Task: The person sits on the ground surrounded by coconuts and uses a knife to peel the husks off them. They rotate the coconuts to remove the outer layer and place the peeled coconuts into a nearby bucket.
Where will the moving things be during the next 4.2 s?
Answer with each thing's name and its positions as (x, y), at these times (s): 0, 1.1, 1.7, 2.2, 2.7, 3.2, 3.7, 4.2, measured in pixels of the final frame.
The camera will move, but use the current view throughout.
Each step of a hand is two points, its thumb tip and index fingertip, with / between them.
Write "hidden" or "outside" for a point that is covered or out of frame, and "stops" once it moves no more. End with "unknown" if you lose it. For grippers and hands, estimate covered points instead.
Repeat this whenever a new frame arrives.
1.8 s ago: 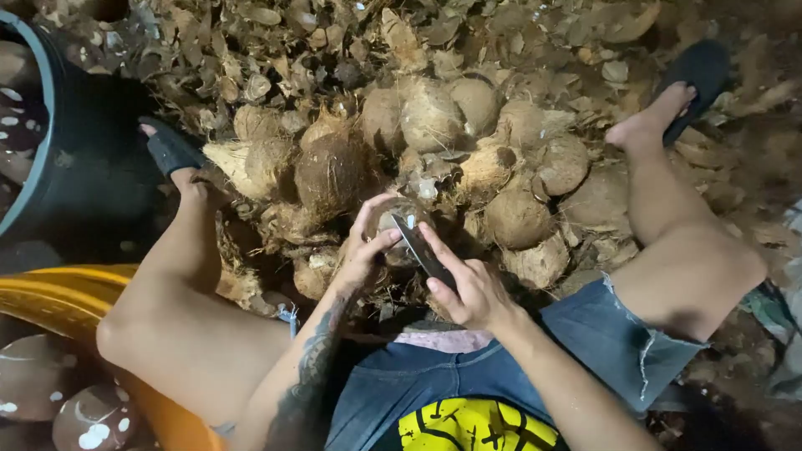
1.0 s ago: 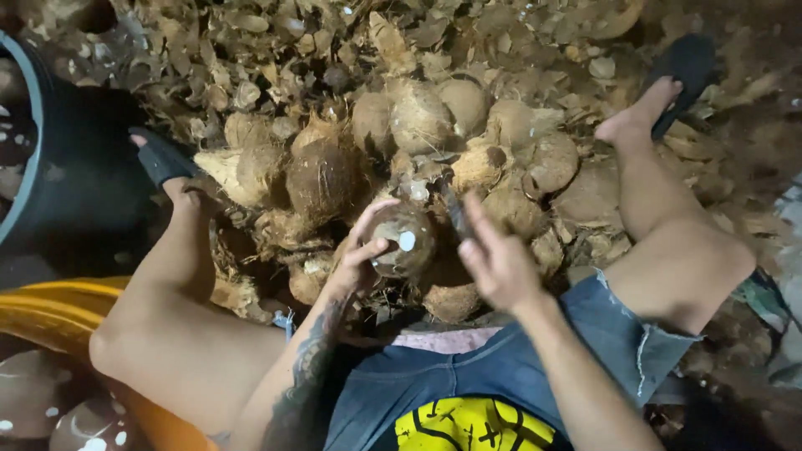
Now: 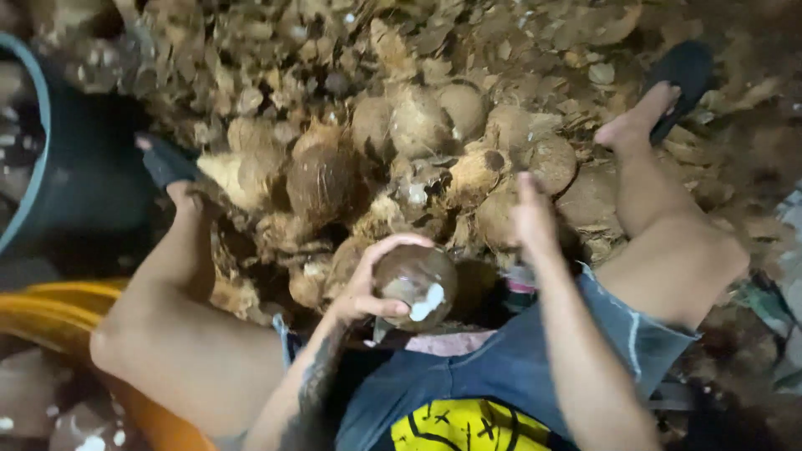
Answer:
shelled dark coconut with white spots: (412, 286) (385, 228) (374, 225) (386, 224) (380, 231) (377, 227) (387, 227) (392, 235)
dark curved knife: (523, 232) (472, 200) (396, 239) (444, 209) (430, 211) (395, 243) (453, 206) (441, 207)
left hand: (412, 318)/(430, 243) (374, 218)/(363, 202) (373, 209)/(351, 205) (390, 221)/(363, 189) (368, 216)/(355, 203) (362, 213)/(351, 214) (351, 207)/(380, 202) (375, 221)/(375, 220)
right hand: (523, 176)/(515, 185) (464, 219)/(482, 167) (398, 279)/(399, 223) (443, 232)/(446, 189) (414, 248)/(420, 199) (389, 283)/(389, 220) (445, 237)/(459, 185) (439, 222)/(447, 178)

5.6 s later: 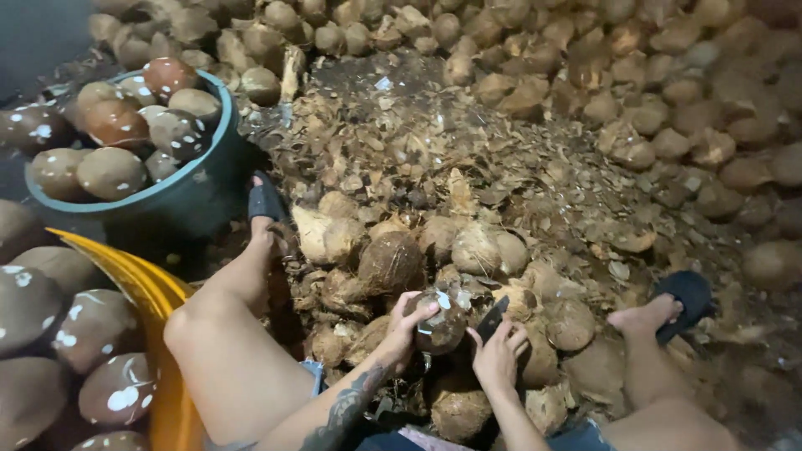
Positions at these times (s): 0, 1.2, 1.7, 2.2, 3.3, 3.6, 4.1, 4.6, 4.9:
shelled dark coconut with white spots: (437, 322) (223, 110) (147, 93) (153, 92) (153, 92) (153, 92) hidden hidden hidden
dark curved knife: (490, 322) hidden hidden hidden (495, 338) stops
left hand: (435, 306)/(428, 299) (182, 183)/(150, 184) (157, 193)/(112, 193) (150, 195)/(108, 198) (324, 244)/(312, 228) (399, 287)/(398, 268) (396, 298)/(407, 264) (401, 283)/(400, 268) (351, 339)/(347, 331)
right hand: (469, 327)/(507, 317) (206, 133)/(215, 81) (153, 112)/(122, 67) (161, 106)/(146, 64) (527, 296)/(531, 279) (518, 331)/(519, 322) (503, 342)/(508, 339) (509, 331)/(509, 331) (509, 329)/(510, 332)

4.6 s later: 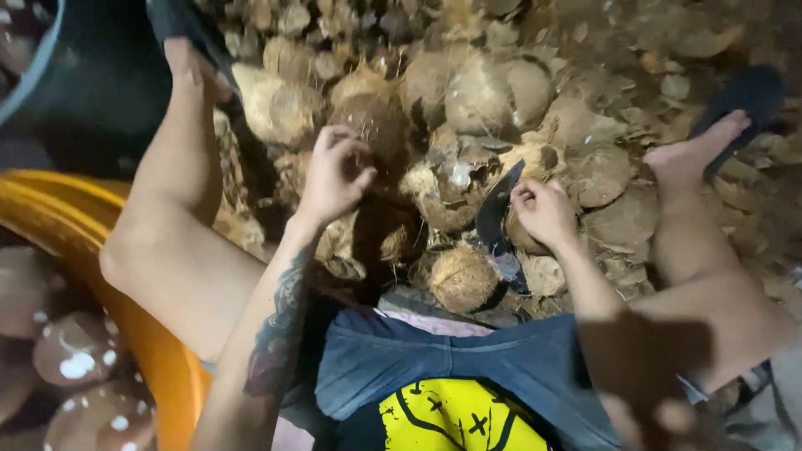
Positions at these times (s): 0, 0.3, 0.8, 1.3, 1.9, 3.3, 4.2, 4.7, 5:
pale fibrous coconut: (477, 96) (477, 96) (477, 96) (477, 95) (482, 168) (459, 179) (462, 182) (456, 186) (451, 178)
left hand: (371, 171)/(364, 152) (333, 232)/(329, 223) (377, 238)/(362, 221) (389, 218)/(386, 192) (442, 213)/(450, 172) (460, 210)/(467, 136) (478, 193)/(459, 131) (434, 180)/(454, 146) (445, 176)/(447, 153)
right hand: (514, 200)/(514, 198) (514, 198)/(515, 200) (514, 208)/(512, 201) (475, 123)/(496, 111) (524, 139)/(522, 159) (470, 169)/(480, 155) (595, 168)/(596, 163) (550, 163)/(557, 170) (477, 172)/(478, 162)

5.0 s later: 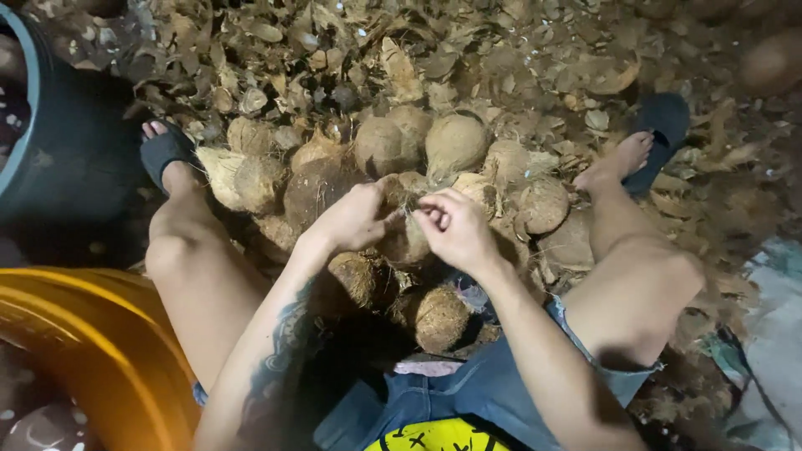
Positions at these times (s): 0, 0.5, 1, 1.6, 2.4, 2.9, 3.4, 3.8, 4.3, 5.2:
pale fibrous coconut: (403, 223) (410, 226) (412, 228) (415, 228) (419, 234) (412, 230) (408, 231) (406, 232) (412, 234) (418, 228)
left hand: (392, 222)/(394, 202) (414, 222)/(401, 197) (398, 218)/(388, 183) (408, 215)/(397, 175) (424, 223)/(419, 193) (407, 221)/(403, 182) (395, 213)/(411, 171) (405, 209)/(418, 176) (423, 222)/(416, 189) (431, 229)/(423, 190)
right hand: (422, 214)/(422, 206) (428, 212)/(431, 207) (515, 193)/(516, 200) (448, 198)/(444, 190) (463, 189)/(462, 186) (576, 157)/(578, 157) (499, 223)/(501, 221) (417, 212)/(414, 193) (440, 206)/(435, 205) (451, 217)/(443, 202)

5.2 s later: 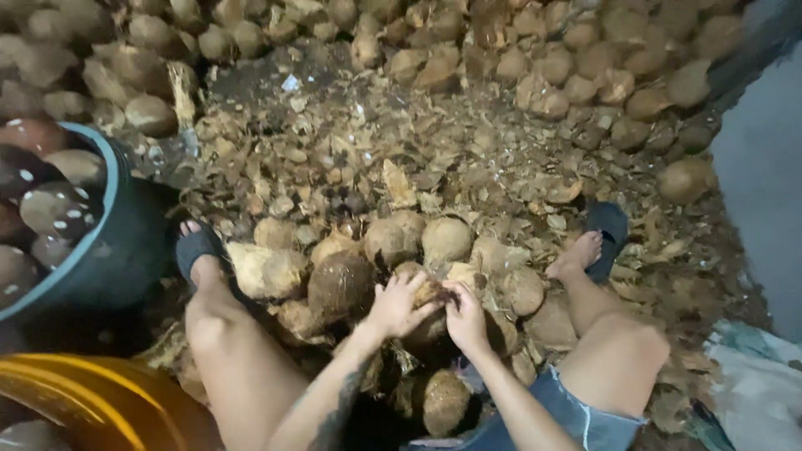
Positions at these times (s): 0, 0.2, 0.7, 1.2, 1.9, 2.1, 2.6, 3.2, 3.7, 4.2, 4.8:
pale fibrous coconut: (424, 307) (430, 312) (423, 318) (429, 320) (432, 316) (439, 319) (436, 310) (421, 311) (434, 313) (426, 314) (422, 308)
left hand: (437, 305)/(427, 275) (440, 302)/(428, 278) (436, 312)/(430, 285) (438, 314)/(433, 286) (440, 309)/(431, 281) (446, 314)/(434, 286) (456, 309)/(430, 272) (425, 306)/(420, 277) (437, 313)/(435, 280) (435, 297)/(423, 270) (427, 291)/(421, 268)

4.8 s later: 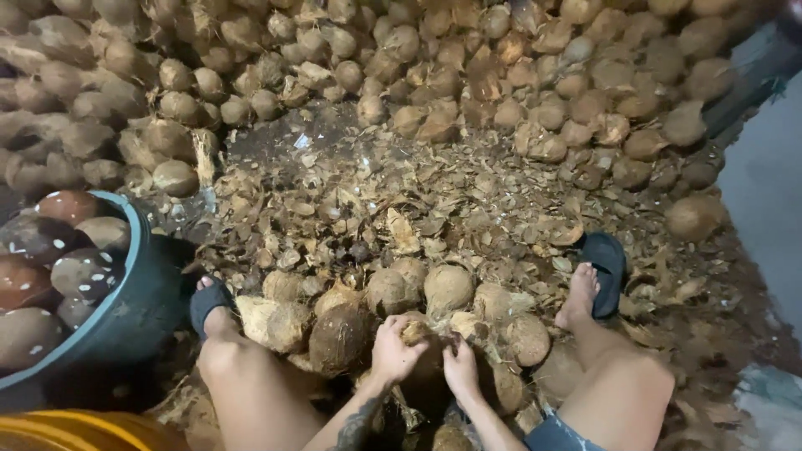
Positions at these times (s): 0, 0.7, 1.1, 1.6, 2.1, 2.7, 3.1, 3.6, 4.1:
pale fibrous coconut: (422, 361) (422, 359) (422, 358) (422, 355) (425, 360) (425, 362) (441, 368) (439, 363) (420, 367)
left hand: (424, 345)/(419, 320) (427, 348)/(421, 323) (421, 341)/(408, 324) (414, 328)/(410, 328) (422, 335)/(420, 326) (418, 345)/(418, 329) (435, 349)/(429, 332) (432, 351)/(404, 322) (413, 355)/(409, 334)
right hand: (449, 346)/(444, 330) (451, 347)/(451, 331) (455, 335)/(449, 337) (436, 329)/(441, 323) (447, 334)/(448, 329) (468, 335)/(469, 333) (484, 337)/(480, 340) (479, 344)/(479, 340) (514, 318)/(511, 321)

